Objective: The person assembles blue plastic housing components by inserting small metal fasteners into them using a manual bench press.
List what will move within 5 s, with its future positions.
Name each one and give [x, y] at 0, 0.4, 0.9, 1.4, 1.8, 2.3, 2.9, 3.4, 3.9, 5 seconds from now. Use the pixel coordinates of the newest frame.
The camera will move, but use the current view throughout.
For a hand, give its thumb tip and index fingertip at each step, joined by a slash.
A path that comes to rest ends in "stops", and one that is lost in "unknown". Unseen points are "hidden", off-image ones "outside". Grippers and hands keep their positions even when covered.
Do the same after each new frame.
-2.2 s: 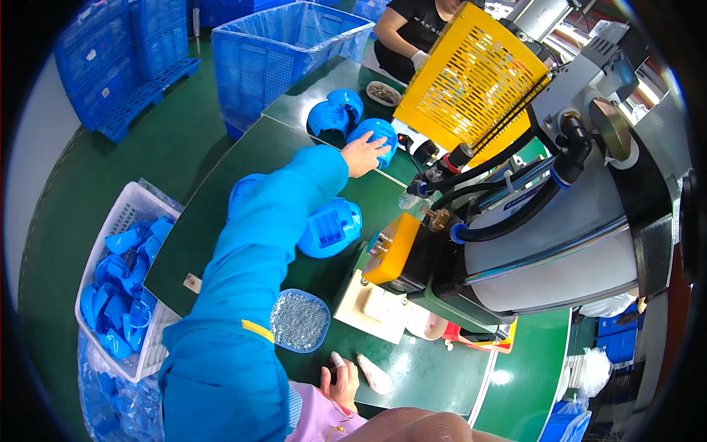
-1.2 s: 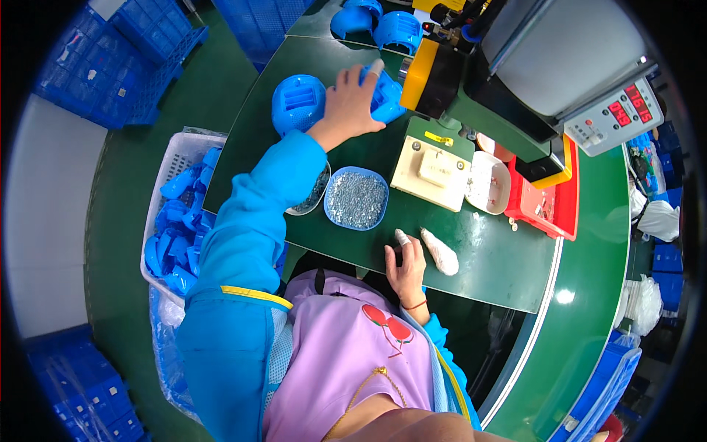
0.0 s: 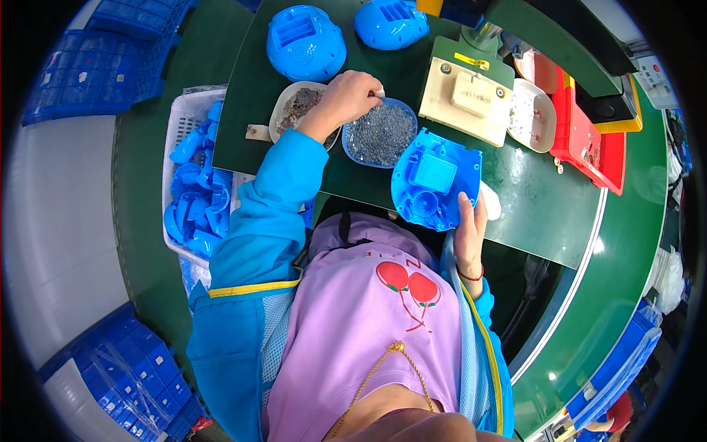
blue plastic housing: [436, 181] [433, 183] [427, 183] [418, 184] [418, 184] [437, 181] [474, 95] [486, 99] [486, 99] [475, 130]
left hand: [379, 102]/[378, 95] [376, 101]/[376, 94] [386, 115]/[387, 107] [419, 154]/[420, 145] [424, 154]/[424, 135] [420, 158]/[422, 132] [445, 52]/[449, 70] [435, 2]/outside outside [430, 119]/[441, 100]
right hand: [464, 195]/[462, 175] [462, 195]/[459, 180] [456, 195]/[456, 184] [438, 199]/[450, 179] [441, 203]/[459, 176] [469, 196]/[470, 180] [525, 104]/[501, 110] [601, 122]/[613, 108] [604, 123]/[628, 122] [513, 146]/[511, 157]

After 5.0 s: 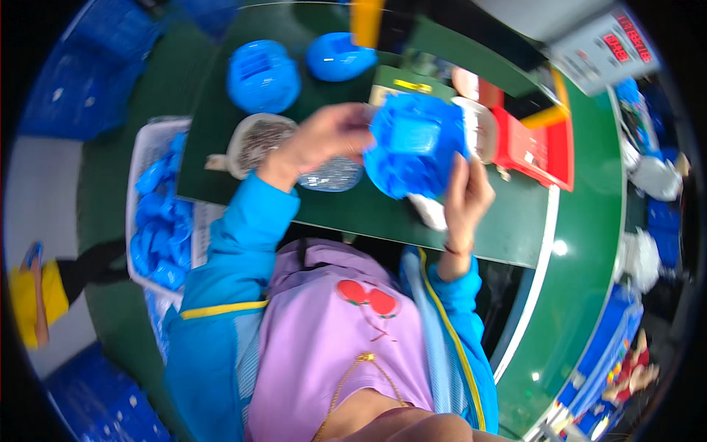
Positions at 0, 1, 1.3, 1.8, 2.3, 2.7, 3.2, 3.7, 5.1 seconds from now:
blue plastic housing: [415, 145] [386, 196] [382, 197] [383, 201] [384, 201] [393, 194] [416, 187] [429, 178] [399, 179]
left hand: [375, 139]/[386, 122] [275, 144]/[273, 138] [279, 145]/[281, 138] [280, 144]/[273, 149] [283, 140]/[286, 133] [307, 155]/[312, 145] [358, 177]/[365, 167] [386, 191]/[386, 186] [388, 203]/[367, 146]
right hand: [456, 159]/[456, 169] [421, 185]/[424, 166] [415, 186]/[419, 166] [416, 190]/[422, 169] [417, 191]/[423, 170] [422, 190]/[438, 167] [435, 189]/[463, 167] [434, 186]/[474, 166] [464, 194]/[470, 192]

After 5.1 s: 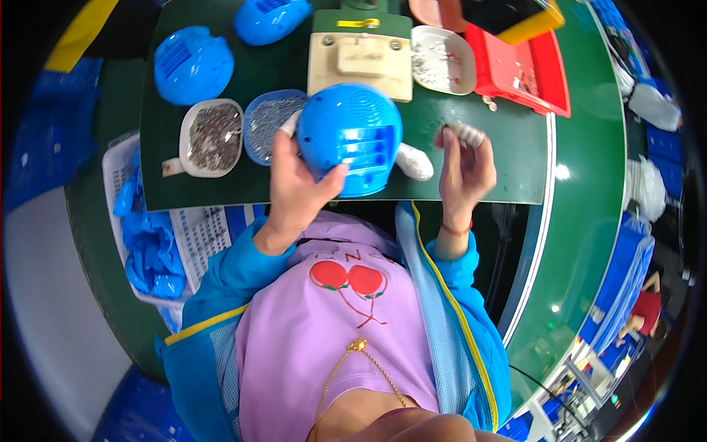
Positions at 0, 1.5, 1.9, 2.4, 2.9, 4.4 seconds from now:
blue plastic housing: [349, 139] outside outside outside hidden hidden
blue plastic housing: [271, 19] [271, 19] [271, 19] [259, 2] [335, 175] [353, 177]
left hand: [349, 168]/[308, 108] outside outside [273, 17]/outside [274, 153]/[310, 141] [278, 98]/[274, 91]
right hand: [439, 134]/[447, 131] [421, 169]/[412, 148] [368, 167]/[363, 156] [362, 170]/[361, 156] [370, 164]/[361, 145] [374, 174]/[377, 147]

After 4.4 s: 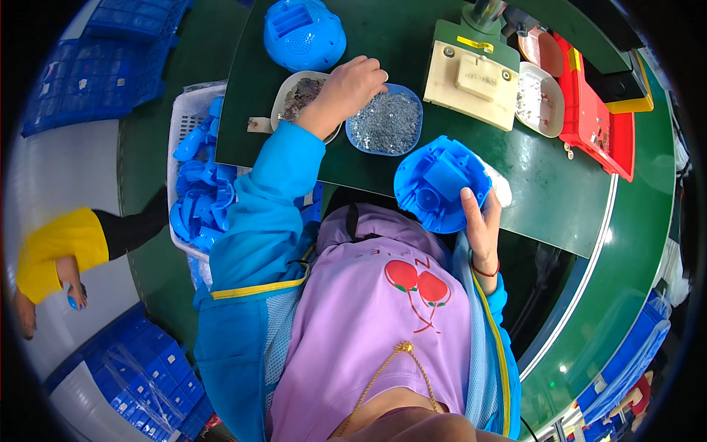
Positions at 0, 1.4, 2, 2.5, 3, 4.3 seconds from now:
blue plastic housing: [442, 186] [427, 183] [425, 184] [427, 187] [455, 152] [491, 80]
left hand: [384, 90]/[381, 83] [435, 157]/[433, 148] [435, 151]/[441, 124] [439, 161]/[445, 142] [431, 102]/[438, 112] outside
right hand: [463, 189]/[469, 165] [450, 178]/[446, 161] [447, 185]/[450, 164] [452, 186]/[454, 170] [515, 142]/[490, 137] [620, 102]/[636, 99]

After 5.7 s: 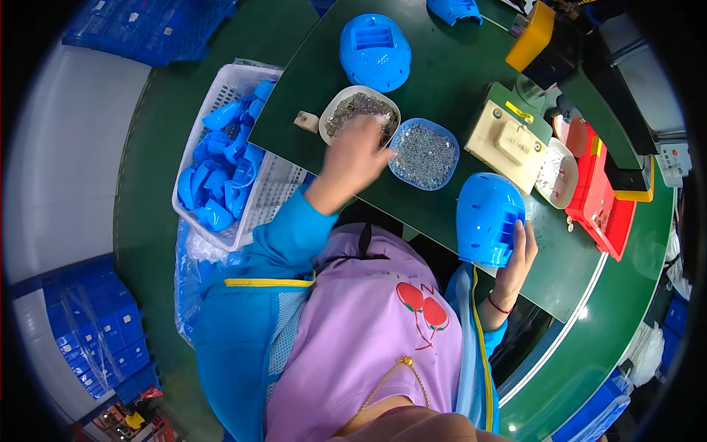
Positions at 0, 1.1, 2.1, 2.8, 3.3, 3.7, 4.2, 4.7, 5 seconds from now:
blue plastic housing: [490, 219] [466, 213] [492, 205] [519, 209] [523, 207] [527, 209] [475, 206] [471, 215] [470, 215]
bunch of small metal fasteners: hidden hidden hidden hidden hidden hidden hidden [550, 171] [543, 217]
left hand: [390, 155]/[386, 120] [361, 123]/[367, 118] [433, 190]/[440, 167] [469, 210]/[459, 178] [472, 203]/[454, 179] [476, 203]/[466, 166] [442, 209]/[446, 175] [441, 221]/[445, 181] [441, 221]/[444, 183]
right hand: [516, 220]/[509, 211] [496, 213]/[495, 201] [506, 216]/[531, 204] [494, 223]/[548, 229] [493, 222]/[548, 234] [499, 221]/[556, 236] [548, 180]/[555, 166] [545, 175]/[550, 166] [534, 214]/[538, 206]

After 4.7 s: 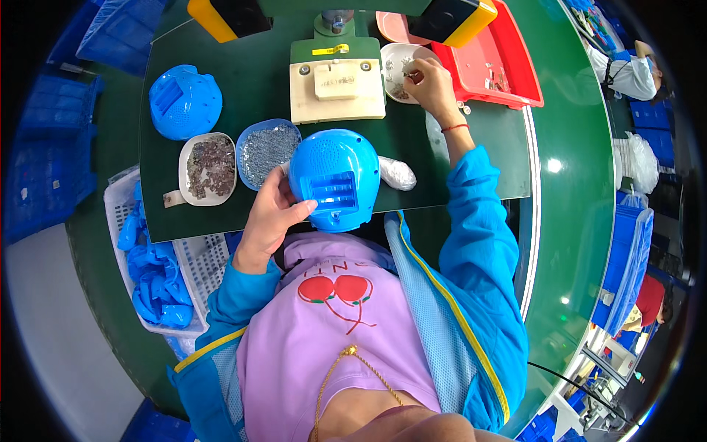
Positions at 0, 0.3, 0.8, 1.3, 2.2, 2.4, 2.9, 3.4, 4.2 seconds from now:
blue plastic housing: [334, 179] [336, 180] [345, 183] [344, 187] [330, 169] [330, 171] [322, 173] [221, 29] outside
bunch of small metal fasteners: [410, 75] [429, 121] [414, 128] stops
left hand: [314, 203]/[303, 163] [316, 202]/[304, 165] [327, 205]/[313, 165] [327, 207]/[313, 166] [340, 197]/[299, 152] [340, 196]/[301, 153] [332, 192]/[294, 153] [219, 29]/[218, 29] [197, 110]/[184, 48]
right hand: [408, 82]/[408, 70] [419, 124]/[417, 115] [437, 147]/[441, 140] [438, 143]/[443, 138] [378, 172]/[374, 163] [373, 170]/[372, 162] [343, 195]/[358, 166] [438, 163]/[451, 136] [434, 155]/[438, 145]

